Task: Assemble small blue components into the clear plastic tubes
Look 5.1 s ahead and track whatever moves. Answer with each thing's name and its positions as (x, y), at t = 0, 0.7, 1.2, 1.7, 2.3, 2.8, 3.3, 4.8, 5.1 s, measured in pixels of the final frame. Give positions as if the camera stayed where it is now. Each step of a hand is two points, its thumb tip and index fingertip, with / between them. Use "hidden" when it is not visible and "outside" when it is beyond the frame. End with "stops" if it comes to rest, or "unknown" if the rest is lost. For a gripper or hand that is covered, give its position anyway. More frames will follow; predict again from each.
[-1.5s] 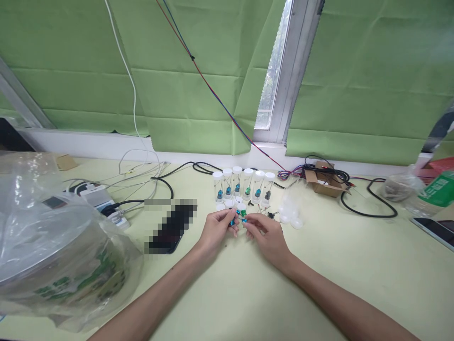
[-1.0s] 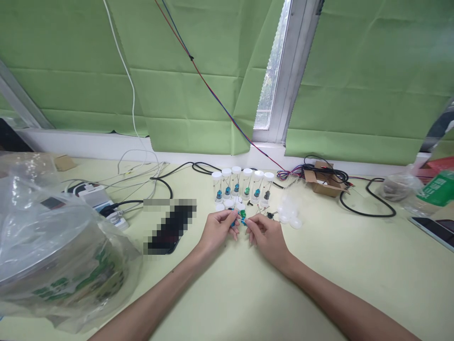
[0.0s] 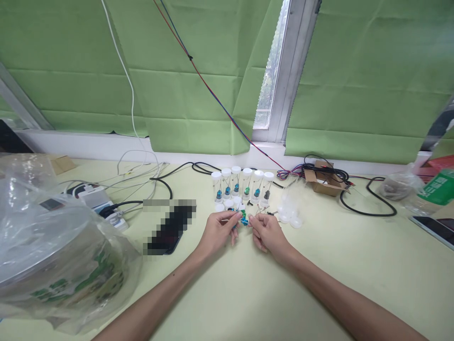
blue component with metal needle: hidden (230, 222) hidden hidden (225, 212) (232, 219) (234, 220) (239, 216) (236, 213)
small black thumbscrew: (250, 203) (250, 203) (250, 203) (250, 203) (250, 203) (250, 203) hidden (244, 210) (243, 209)
left hand: (244, 213)/(242, 228) (239, 207)/(237, 219) (238, 206)/(236, 212) (231, 202)/(228, 202) (229, 199)/(231, 208) (235, 205)/(237, 215) (238, 208)/(235, 218) (241, 211)/(240, 213) (237, 208)/(238, 211)
right hand: (248, 214)/(252, 227) (250, 214)/(254, 227) (255, 212)/(255, 220) (257, 213)/(257, 220) (259, 210)/(256, 215) (258, 208)/(249, 204) (253, 206)/(247, 210) (245, 204)/(247, 209) (241, 203)/(248, 207)

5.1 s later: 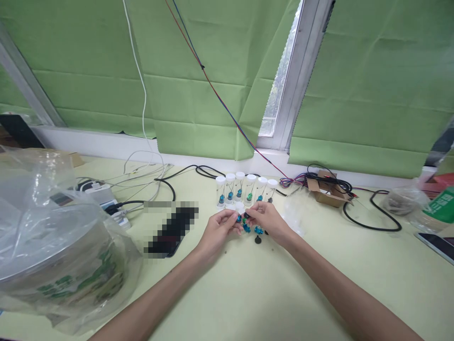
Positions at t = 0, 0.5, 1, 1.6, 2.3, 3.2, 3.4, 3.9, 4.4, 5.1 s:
right hand: (245, 208)/(251, 213) (246, 214)/(251, 219) (249, 217)/(253, 222) (245, 217)/(252, 221) (240, 220)/(246, 212) (241, 220)/(242, 215) (241, 220)/(243, 215) (240, 214)/(242, 217) (241, 208)/(244, 217) (239, 215)/(243, 222)

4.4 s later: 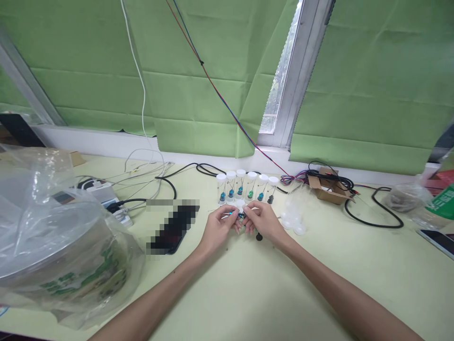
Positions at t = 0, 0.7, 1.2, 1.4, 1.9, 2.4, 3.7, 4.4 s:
right hand: (241, 206)/(245, 214) (239, 213)/(243, 219) (241, 207)/(247, 225) (240, 208)/(241, 216) (240, 215)/(242, 221) (241, 209)/(249, 229) (240, 210)/(246, 231) (240, 214)/(246, 225)

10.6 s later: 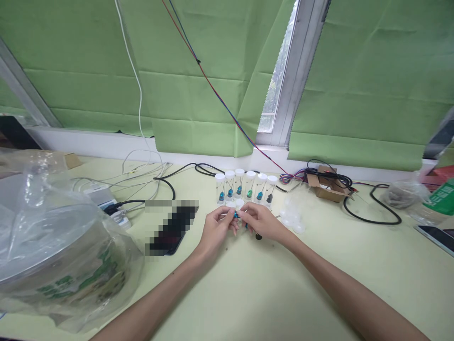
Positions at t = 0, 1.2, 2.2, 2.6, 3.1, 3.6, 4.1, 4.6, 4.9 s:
right hand: (238, 213)/(241, 219) (238, 215)/(243, 222) (238, 217)/(243, 220) (239, 211)/(246, 229) (238, 219)/(242, 219) (239, 211)/(246, 229) (236, 220)/(240, 214) (238, 212)/(246, 228) (240, 208)/(245, 228)

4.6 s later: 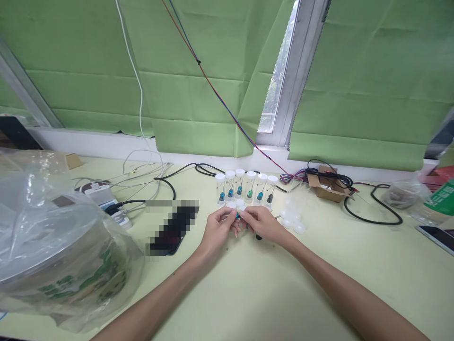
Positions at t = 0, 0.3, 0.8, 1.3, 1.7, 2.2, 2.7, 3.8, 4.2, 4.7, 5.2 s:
right hand: (238, 212)/(246, 228) (240, 208)/(245, 228) (238, 218)/(243, 221) (240, 210)/(245, 230) (237, 219)/(241, 216) (239, 213)/(246, 226) (239, 213)/(243, 221) (240, 210)/(245, 226) (238, 220)/(242, 218) (239, 211)/(247, 229) (237, 221)/(242, 218)

